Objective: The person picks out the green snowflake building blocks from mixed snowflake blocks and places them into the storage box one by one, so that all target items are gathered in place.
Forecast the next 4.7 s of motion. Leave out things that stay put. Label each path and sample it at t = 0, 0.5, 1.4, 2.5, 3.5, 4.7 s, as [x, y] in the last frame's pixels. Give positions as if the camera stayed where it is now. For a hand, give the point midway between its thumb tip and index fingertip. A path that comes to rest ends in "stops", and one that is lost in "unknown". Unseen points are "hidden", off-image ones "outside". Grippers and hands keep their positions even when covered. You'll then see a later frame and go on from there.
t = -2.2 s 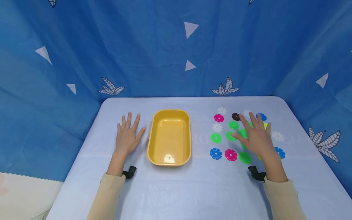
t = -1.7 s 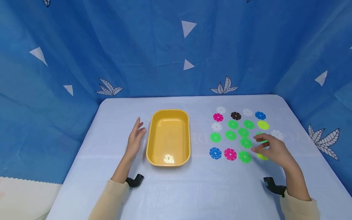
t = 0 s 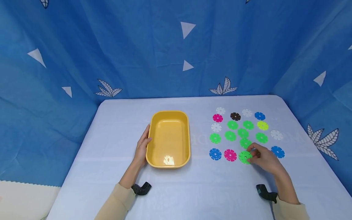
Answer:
green snowflake block: [245, 157] [242, 146] [184, 116] [165, 127] stops
right hand: [248, 157] [247, 145] [187, 115] [167, 125] [183, 122] [219, 137]

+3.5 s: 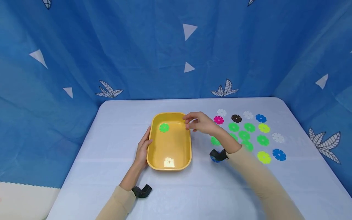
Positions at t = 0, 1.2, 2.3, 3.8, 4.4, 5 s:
green snowflake block: [215, 141] [215, 141] [216, 140] [171, 129] [165, 136] [165, 138]
right hand: [184, 124] [220, 139] [219, 140] [173, 129] [166, 135] [166, 137]

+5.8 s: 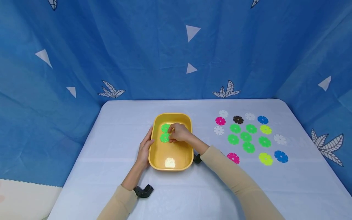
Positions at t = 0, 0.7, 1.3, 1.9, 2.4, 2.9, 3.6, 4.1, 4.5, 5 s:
green snowflake block: [249, 147] [249, 147] [249, 147] [249, 147] [249, 146] [249, 147] [241, 139] [205, 130] [175, 135] [166, 142]
right hand: [167, 136] [182, 132] [247, 139] [252, 147] [252, 149] [254, 148] [246, 139] [209, 130] [179, 135] [168, 142]

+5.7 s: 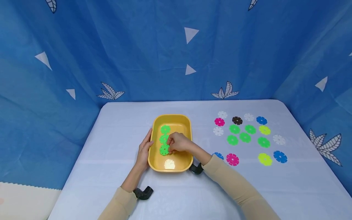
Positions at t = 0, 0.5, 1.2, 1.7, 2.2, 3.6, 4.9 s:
green snowflake block: [264, 142] [264, 142] [264, 142] [264, 142] [264, 142] [265, 141] [213, 133]
right hand: [167, 149] [167, 149] [173, 142] [227, 141] [267, 136] [268, 142] [218, 132]

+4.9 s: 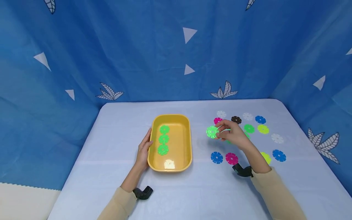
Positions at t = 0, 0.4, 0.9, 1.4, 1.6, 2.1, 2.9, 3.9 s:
green snowflake block: [212, 132] [183, 138] [166, 157] [165, 162] stops
right hand: [217, 131] [186, 137] [168, 156] [166, 161] [166, 161] [165, 161] [182, 152] [254, 125]

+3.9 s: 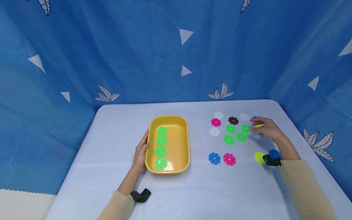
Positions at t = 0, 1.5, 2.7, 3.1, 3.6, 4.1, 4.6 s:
green snowflake block: [246, 129] [247, 127] [200, 128] [174, 144] [173, 158] [174, 160] [174, 161]
right hand: [251, 125] [251, 129] [202, 125] [176, 142] [172, 155] [173, 158] [173, 159]

